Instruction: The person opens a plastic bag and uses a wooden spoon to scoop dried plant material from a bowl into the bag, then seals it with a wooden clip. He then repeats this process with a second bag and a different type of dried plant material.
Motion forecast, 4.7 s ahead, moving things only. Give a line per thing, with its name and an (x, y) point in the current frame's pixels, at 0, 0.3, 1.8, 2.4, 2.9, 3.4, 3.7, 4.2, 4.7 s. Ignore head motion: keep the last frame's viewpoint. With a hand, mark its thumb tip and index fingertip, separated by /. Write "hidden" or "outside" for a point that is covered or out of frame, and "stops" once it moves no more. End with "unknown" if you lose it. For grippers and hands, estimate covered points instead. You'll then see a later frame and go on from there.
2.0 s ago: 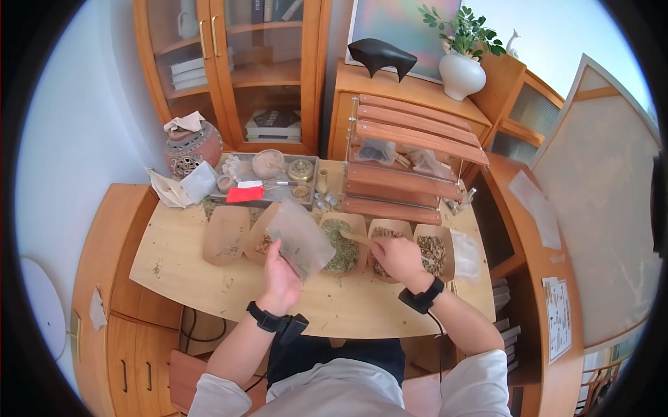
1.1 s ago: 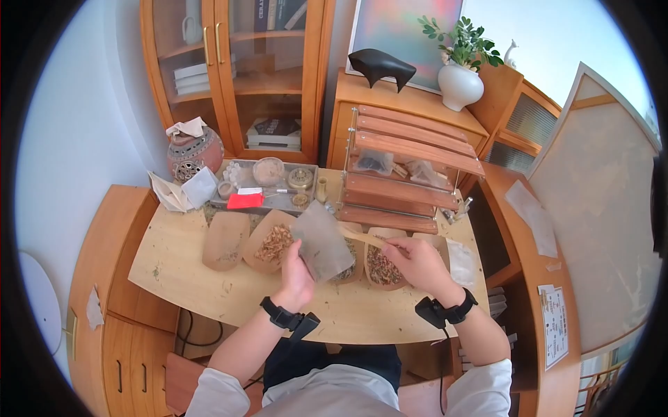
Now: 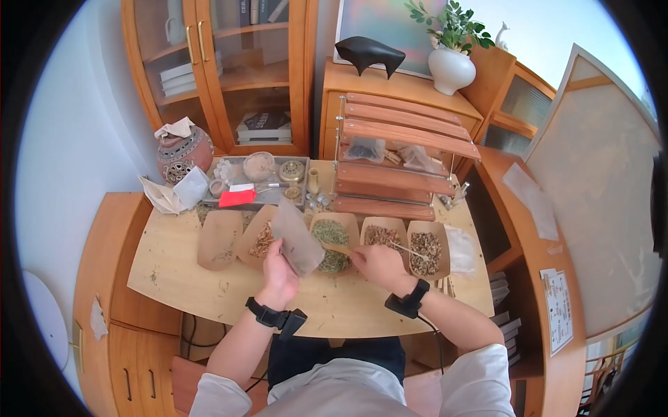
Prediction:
translucent plastic pouch: (297, 239) (301, 236) (316, 233) (321, 237) (326, 240) (330, 237) stops
wooden tongs: (345, 251) (355, 236) (354, 237) (363, 231) (356, 228) (351, 211) (357, 207) (350, 208) (346, 207)
left hand: (280, 238)/(295, 231) (280, 236)/(295, 228) (296, 233)/(310, 225) unknown
right hand: (354, 256)/(357, 257) (369, 242)/(368, 243) (370, 245)/(373, 246) (379, 246)/(381, 237) (366, 248)/(370, 241) (346, 232)/(355, 226) (354, 228)/(357, 226) (349, 230)/(348, 229) (344, 231)/(346, 229)

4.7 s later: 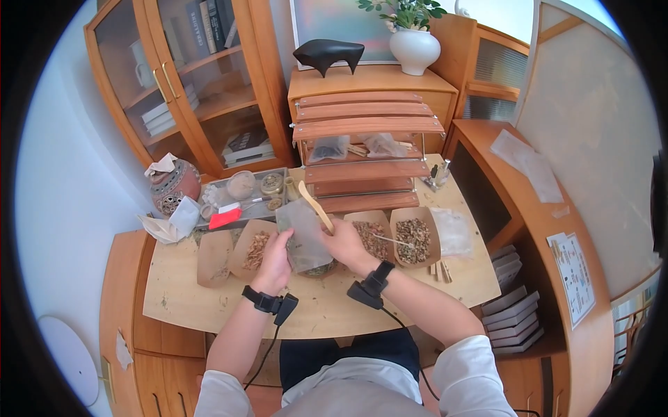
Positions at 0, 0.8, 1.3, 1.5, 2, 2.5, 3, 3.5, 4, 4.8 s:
translucent plastic pouch: (304, 237) (299, 235) (301, 236) (287, 232) (294, 238) (302, 237) (309, 263) (290, 287) (277, 274) (282, 273)
wooden tongs: (317, 208) (316, 210) (316, 211) (325, 208) (307, 211) (319, 212) (311, 224) (293, 242) (317, 231) (324, 243)
left hand: (288, 229)/(296, 224) (286, 229)/(290, 224) (286, 229)/(292, 224) (277, 227)/(287, 224) (283, 229)/(299, 226) (287, 231)/(301, 225) (282, 269)/(288, 260) (268, 299)/(263, 294) (261, 282)/(261, 278) (272, 280)/(269, 274)
right hand: (318, 232)/(323, 230) (318, 233)/(323, 233) (318, 236)/(322, 235) (327, 229)/(330, 231) (306, 236)/(312, 235) (316, 237)/(321, 236) (313, 250)/(318, 256) (300, 259)/(305, 261) (325, 240)/(330, 242) (332, 240)/(335, 239)

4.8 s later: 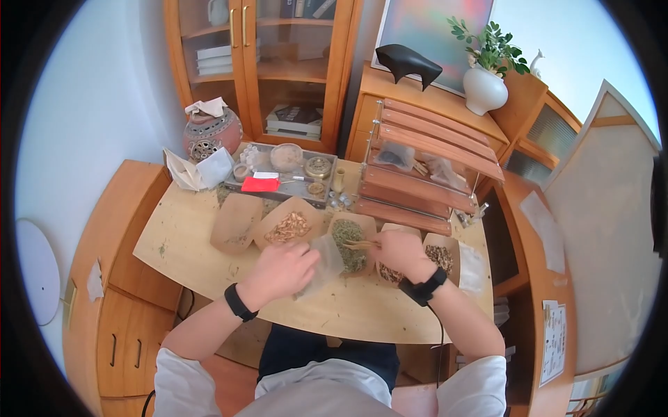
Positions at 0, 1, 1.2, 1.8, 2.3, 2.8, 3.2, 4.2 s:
wooden tongs: (365, 245) (363, 249) (370, 248) (357, 260) (379, 255) (359, 255) (371, 248) (375, 248)
left hand: (310, 267)/(309, 261) (311, 262)/(307, 258) (317, 260)/(314, 257) (324, 257)/(321, 255) (320, 257)/(317, 257) (314, 257)/(312, 256) stops
right hand: (375, 245)/(376, 244) (371, 256)/(370, 252) (378, 254)/(377, 249) (373, 266)/(370, 261) (388, 257)/(389, 263) (365, 262)/(366, 260) (380, 255)/(379, 251) (381, 253)/(380, 253)

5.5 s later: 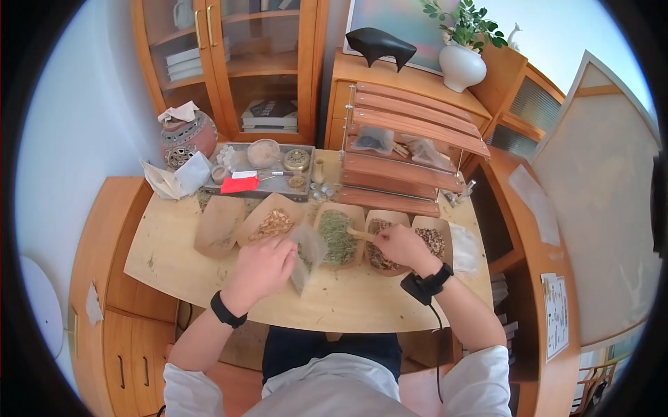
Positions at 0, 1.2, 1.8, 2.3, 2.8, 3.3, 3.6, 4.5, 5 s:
wooden tongs: (368, 237) (352, 233) (354, 224) (366, 220) (347, 236) (352, 233) (359, 222) (358, 240) (344, 244)
right hand: (378, 239)/(380, 244) (370, 244)/(367, 239) (364, 229)/(363, 224) (378, 222)/(377, 225) (357, 240)/(357, 241) (361, 239)/(358, 234) (373, 232)/(368, 224) (369, 243)/(371, 247) (351, 248)/(350, 246)

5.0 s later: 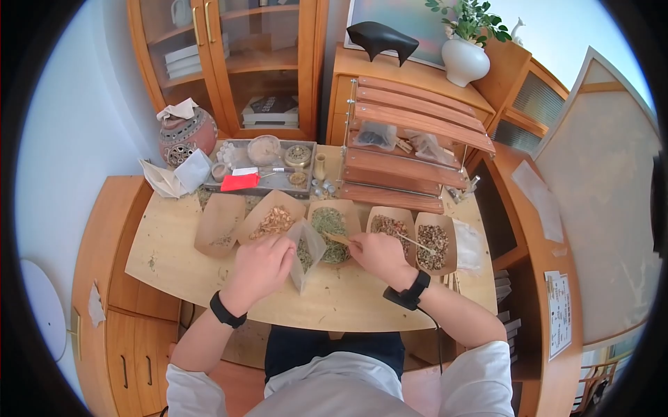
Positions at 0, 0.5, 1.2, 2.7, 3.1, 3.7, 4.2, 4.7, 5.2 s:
wooden tongs: (347, 242) (357, 226) (346, 229) (342, 239) (355, 228) (331, 251) (356, 244) (348, 248) (348, 241)
right hand: (354, 246)/(353, 243) (369, 235)/(368, 228) (363, 236)/(363, 231) (352, 245)/(352, 242) (368, 234)/(365, 227) (354, 258)/(349, 250) (371, 251)/(369, 247) (357, 253)/(357, 255) (360, 249)/(357, 243)

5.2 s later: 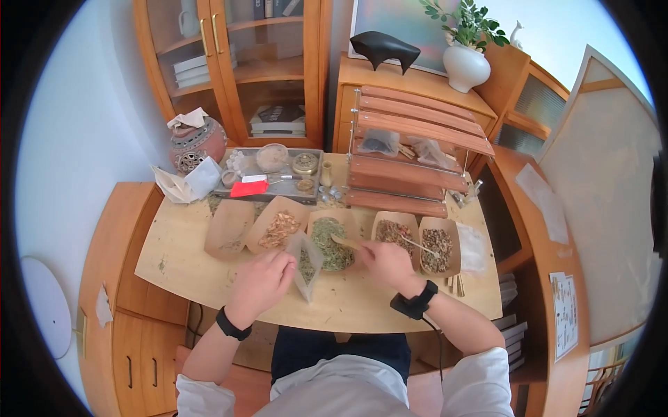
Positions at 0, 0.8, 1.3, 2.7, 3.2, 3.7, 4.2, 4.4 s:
translucent plastic pouch: (305, 265) (309, 264) (306, 265) (361, 303) (360, 306) (380, 290) stops
left hand: (291, 266)/(289, 266) (295, 265)/(294, 266) (293, 267)/(291, 268) (334, 313)/(329, 296) (328, 313)/(325, 295) (325, 323)/(325, 321) (328, 260)/(327, 257) (334, 271)/(334, 267)
right hand: (365, 252)/(363, 247) (366, 263)/(364, 256) (363, 264)/(365, 244) (388, 308)/(384, 300) (391, 308)/(385, 298) (405, 299)/(399, 293) stops

